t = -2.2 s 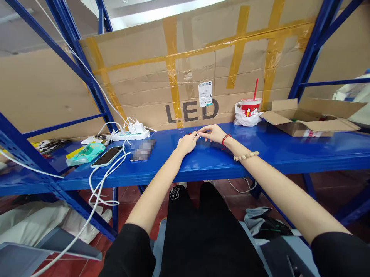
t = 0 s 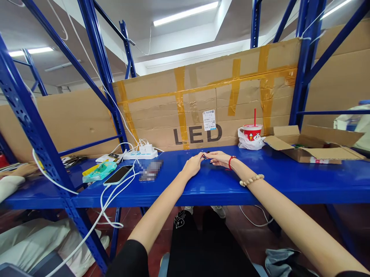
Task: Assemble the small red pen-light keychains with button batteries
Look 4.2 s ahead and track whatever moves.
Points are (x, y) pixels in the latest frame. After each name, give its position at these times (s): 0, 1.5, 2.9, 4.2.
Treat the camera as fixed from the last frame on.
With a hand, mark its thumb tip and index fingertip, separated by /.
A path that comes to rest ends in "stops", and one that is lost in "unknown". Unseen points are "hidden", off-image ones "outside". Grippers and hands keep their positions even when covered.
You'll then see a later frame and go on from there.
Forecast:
red pen-light body: (204, 155) (204, 161) (208, 168) (205, 164)
left hand: (204, 158)/(207, 156) (204, 162)/(206, 164) (206, 167)/(206, 170) (203, 168)/(207, 170)
right hand: (203, 156)/(205, 157) (203, 158)/(207, 160) (207, 166)/(211, 170) (203, 156)/(208, 168)

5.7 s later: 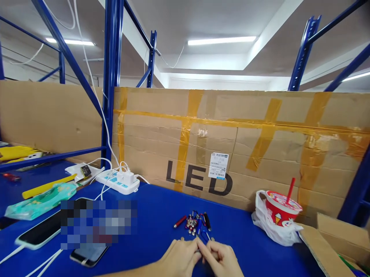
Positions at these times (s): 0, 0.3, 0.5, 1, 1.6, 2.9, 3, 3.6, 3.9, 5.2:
red pen-light body: (197, 249) (198, 251) (198, 252) (199, 256) (197, 265) (183, 248) (181, 239) (186, 265) (185, 264) (181, 238)

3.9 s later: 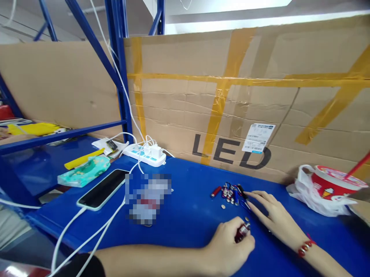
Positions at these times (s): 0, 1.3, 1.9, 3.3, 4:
red pen-light body: (242, 232) (231, 209) (229, 209) (237, 212) (233, 207)
end cap with red carabiner: hidden (249, 223) (246, 223) (247, 205) (240, 204)
left hand: (250, 236)/(244, 238) (247, 209)/(233, 213) (245, 211)/(231, 215) (243, 211)/(239, 222) (236, 208)/(233, 217)
right hand: (248, 202)/(243, 195) (250, 223)/(246, 221) (247, 226)/(234, 215) (254, 212)/(243, 200) (247, 216)/(236, 201)

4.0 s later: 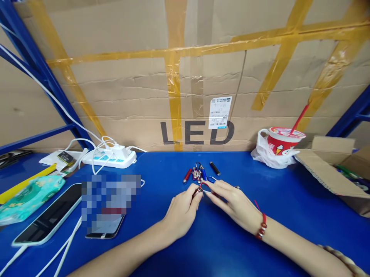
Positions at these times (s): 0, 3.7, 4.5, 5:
red pen-light body: (198, 190) (159, 177) stops
red pen-light body: (187, 175) (187, 175) (190, 186) (187, 181)
end cap with red carabiner: (204, 185) (165, 167) stops
right hand: (210, 195)/(200, 184) (212, 191)/(205, 189) (210, 198)/(202, 200) (211, 195)/(204, 194)

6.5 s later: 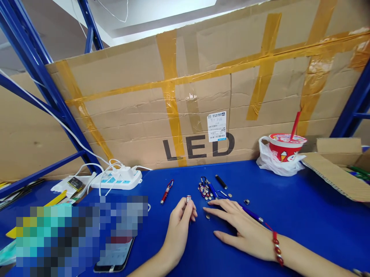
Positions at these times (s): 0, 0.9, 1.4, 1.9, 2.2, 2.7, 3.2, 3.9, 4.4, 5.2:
red pen-light body: (188, 202) (188, 206) (188, 207) (190, 206) (194, 206) (195, 213) (200, 222) (204, 226) (204, 223) (198, 215)
silver button battery: (208, 217) (208, 217) (205, 235) (210, 223) (217, 214) (221, 208) (204, 222) (210, 218) (215, 219) hidden
left hand: (193, 198)/(195, 212) (193, 201)/(196, 215) (193, 201)/(195, 215) (195, 202)/(197, 216) (199, 204)/(202, 216) (204, 208)/(206, 215) (210, 220)/(210, 234) (213, 224)/(214, 237) (213, 221)/(212, 233) (203, 212)/(206, 220)
right hand: (216, 232)/(204, 209) (215, 228)/(204, 220) (218, 240)/(208, 237) (216, 223)/(212, 223) (220, 215)/(216, 216) (224, 207)/(220, 209) (219, 221)/(214, 218) (218, 219)/(213, 219) (220, 218)/(214, 217) (227, 210)/(221, 208)

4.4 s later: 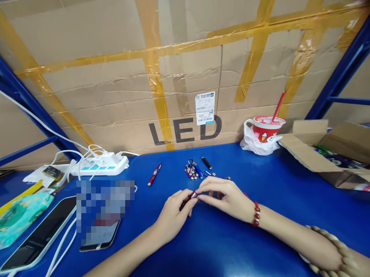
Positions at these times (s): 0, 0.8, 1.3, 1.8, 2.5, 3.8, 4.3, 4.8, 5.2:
red pen-light body: (188, 199) (183, 193) (187, 196) (187, 193) (189, 205) (189, 201) (189, 199) (193, 204) (193, 203)
silver button battery: hidden hidden hidden hidden hidden hidden (203, 189) (197, 202) hidden
left hand: (196, 196)/(195, 207) (187, 190)/(190, 196) (181, 196)/(194, 189) (184, 195)/(195, 191) (193, 204)/(193, 204) (193, 203)/(192, 205) (194, 201)/(194, 204) (197, 205)/(197, 207) (195, 204)/(196, 206)
right hand: (203, 194)/(198, 193) (209, 186)/(205, 185) (209, 183)/(204, 180) (205, 196)/(197, 192) (192, 209)/(180, 190) (201, 202)/(198, 196) (204, 192)/(202, 193) (203, 204)/(198, 205) (200, 205)/(197, 204)

